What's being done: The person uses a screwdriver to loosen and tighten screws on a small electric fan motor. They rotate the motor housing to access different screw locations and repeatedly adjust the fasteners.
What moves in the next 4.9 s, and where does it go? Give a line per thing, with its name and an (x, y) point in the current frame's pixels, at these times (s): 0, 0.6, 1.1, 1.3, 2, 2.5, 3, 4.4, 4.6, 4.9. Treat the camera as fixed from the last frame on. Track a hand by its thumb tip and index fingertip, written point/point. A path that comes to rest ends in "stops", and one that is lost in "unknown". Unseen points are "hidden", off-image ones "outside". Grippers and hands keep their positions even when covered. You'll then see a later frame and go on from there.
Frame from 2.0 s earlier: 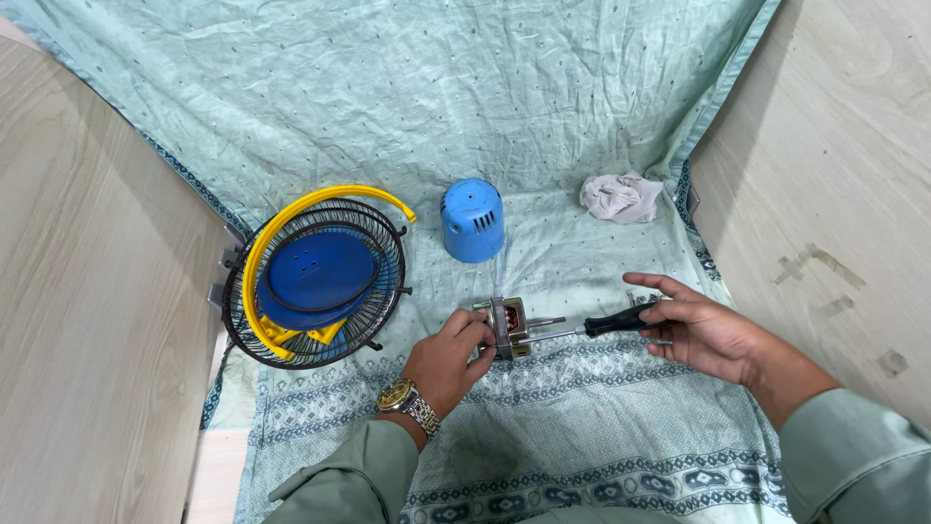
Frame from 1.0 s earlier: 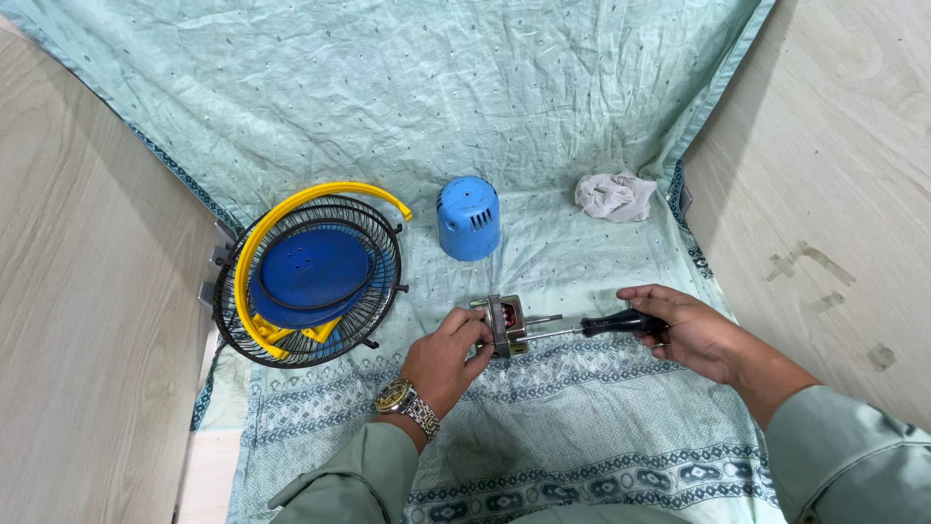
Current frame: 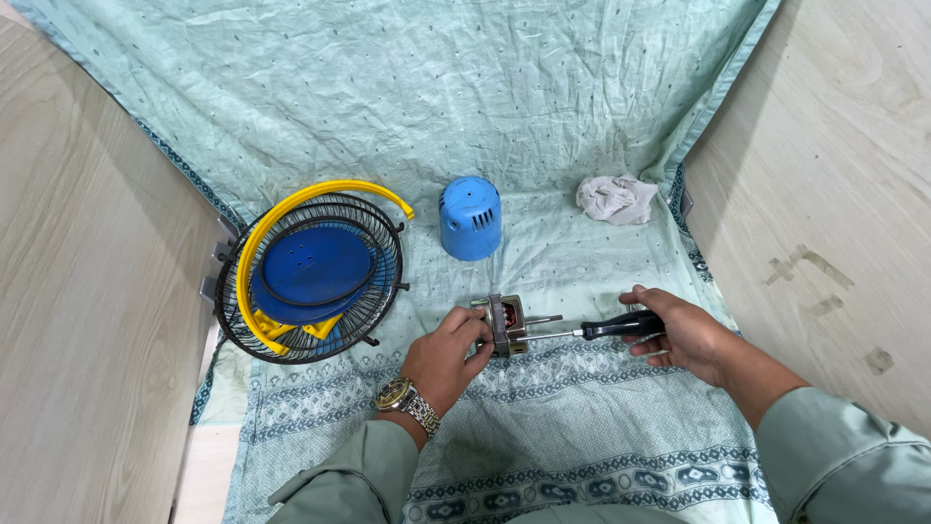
right hand: (645, 297)/(624, 310) (637, 308)/(616, 322) (642, 302)/(622, 311) (636, 304)/(614, 304) (641, 322)/(624, 296) (638, 307)/(619, 309) (643, 304)/(616, 312) (642, 301)/(622, 286) (635, 298)/(616, 302) (642, 299)/(623, 314)

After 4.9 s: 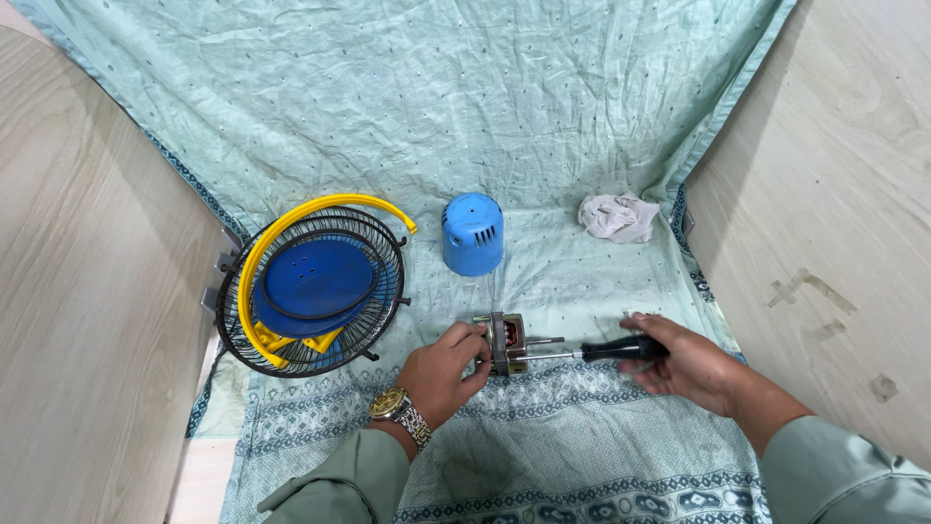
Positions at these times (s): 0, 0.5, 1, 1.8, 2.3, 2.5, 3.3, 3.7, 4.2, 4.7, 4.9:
right hand: (642, 320)/(622, 334) (644, 333)/(625, 334) (647, 322)/(630, 323) (651, 341)/(627, 310) (648, 351)/(630, 325) (649, 326)/(626, 332) (641, 337)/(625, 316) (640, 330)/(624, 321) (641, 332)/(617, 324) (640, 337)/(619, 332) (645, 341)/(627, 320)

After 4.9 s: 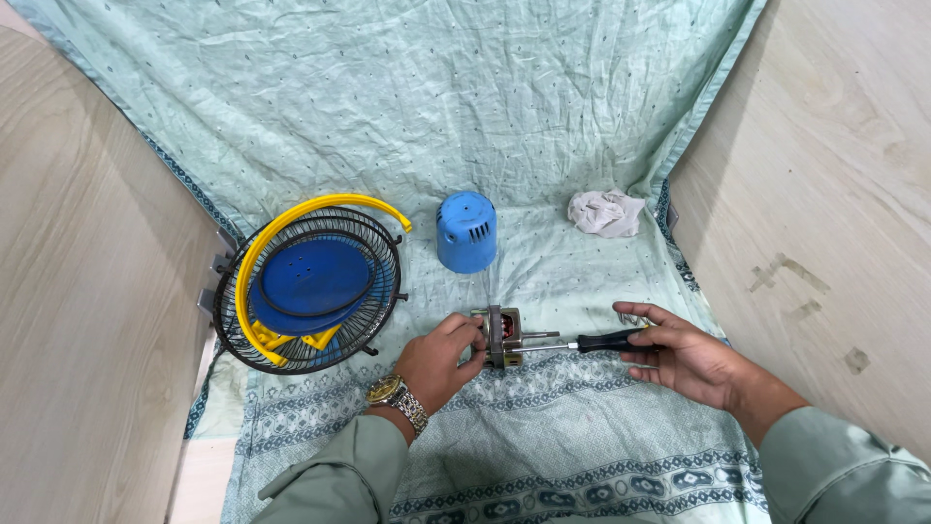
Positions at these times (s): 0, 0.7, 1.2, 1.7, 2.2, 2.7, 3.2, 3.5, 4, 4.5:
black-handled screwdriver: (589, 344) (591, 334) (581, 293) (572, 297) (572, 307) (593, 349) (563, 357) (554, 347) stops
small metal fan motor: (499, 336) (498, 332) (492, 293) stops
left hand: (480, 358)/(475, 348) (493, 364)/(493, 294) (483, 322)/(487, 261) (473, 307)/(466, 295) (470, 309)/(464, 299) (467, 306)/(473, 283) (471, 305)/(472, 286) (477, 303)/(471, 292) stops
right hand: (632, 330)/(615, 311) (633, 319)/(617, 307) (618, 280)/(604, 269) (617, 271)/(595, 282) (608, 288)/(588, 300) (635, 344)/(618, 324) (595, 365)/(586, 347) (544, 325)/(541, 301) (517, 312)/(523, 309) (508, 305)/(518, 303)

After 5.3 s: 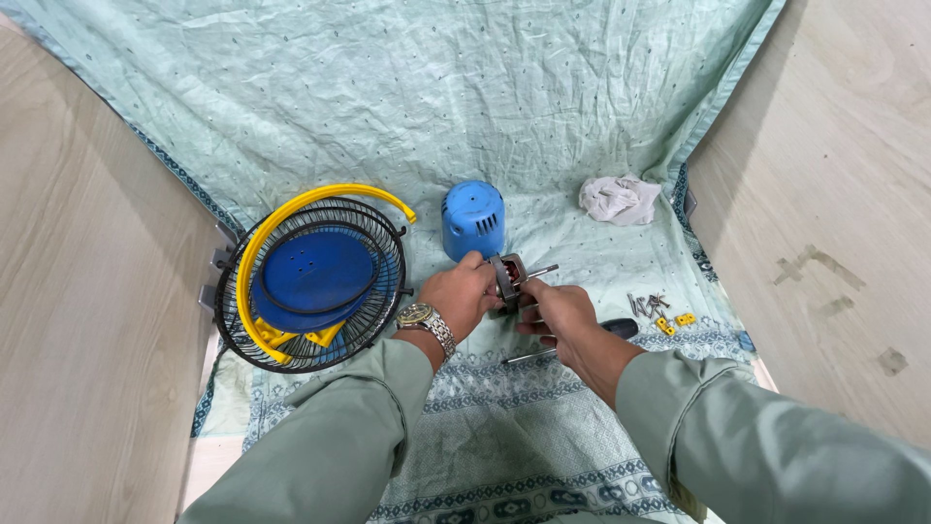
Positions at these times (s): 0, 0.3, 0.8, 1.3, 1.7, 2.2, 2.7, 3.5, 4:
small metal fan motor: (505, 281) (509, 283) (510, 284) (504, 271) (504, 271) (512, 283) (504, 282) (511, 294) (509, 303)
long metal screw: (532, 288) (537, 285) (656, 299) hidden hidden hidden hidden hidden hidden
tiny metal nut: hidden hidden hidden (560, 290) (580, 298) (660, 299) hidden hidden hidden
left hand: (496, 305)/(487, 293) (495, 310)/(487, 297) (498, 313)/(488, 302) (557, 291)/(556, 296) (580, 291)/(570, 308) (501, 270)/(468, 255) (498, 281)/(479, 269) (503, 318)/(490, 289) (489, 316)/(487, 307)
right hand: (527, 287)/(524, 305) (547, 281)/(543, 292) (657, 296)/(662, 297) (601, 306)/(597, 293) (584, 308)/(586, 303) (662, 304)/(668, 301) (530, 285)/(533, 258) (545, 314)/(539, 299) (630, 316)/(634, 315)

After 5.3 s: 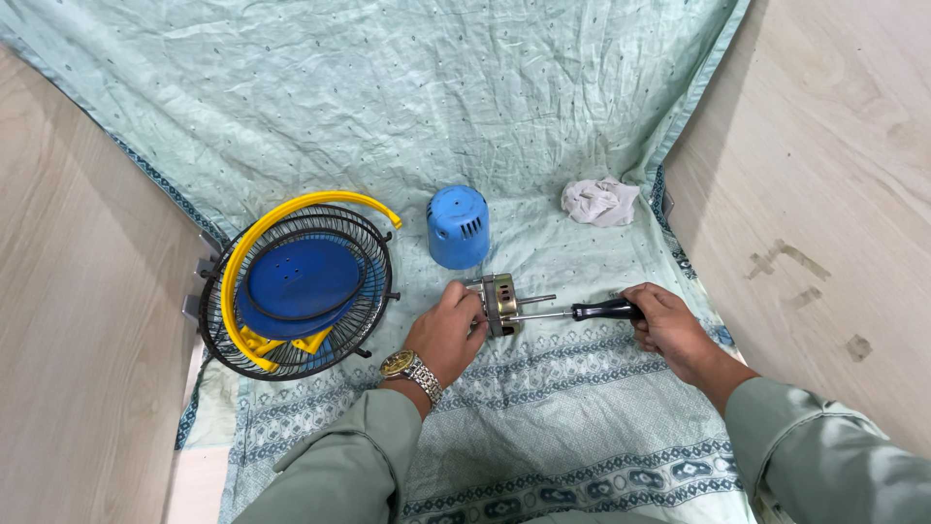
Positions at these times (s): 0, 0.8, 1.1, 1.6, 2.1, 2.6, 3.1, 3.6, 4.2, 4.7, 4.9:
right hand: (633, 291)/(621, 303) (643, 295)/(635, 302) (638, 302)/(633, 280) (645, 283)/(636, 279) (632, 287)/(625, 285) (638, 280)/(623, 260) (629, 263)/(610, 264) (635, 273)/(614, 281) (632, 273)/(611, 280) (629, 266)/(607, 250) (637, 272)/(617, 252)

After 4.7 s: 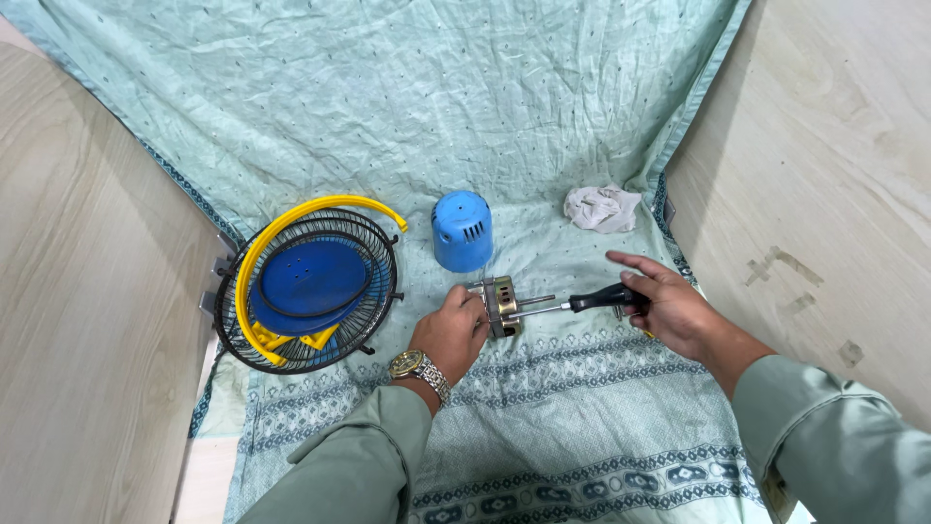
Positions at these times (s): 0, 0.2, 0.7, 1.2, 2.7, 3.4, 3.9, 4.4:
right hand: (620, 271)/(600, 256) (628, 277)/(610, 258) (629, 281)/(609, 247) (623, 285)/(604, 265) (627, 269)/(621, 241) (626, 276)/(605, 243) (629, 275)/(605, 270) (621, 266)/(602, 272)

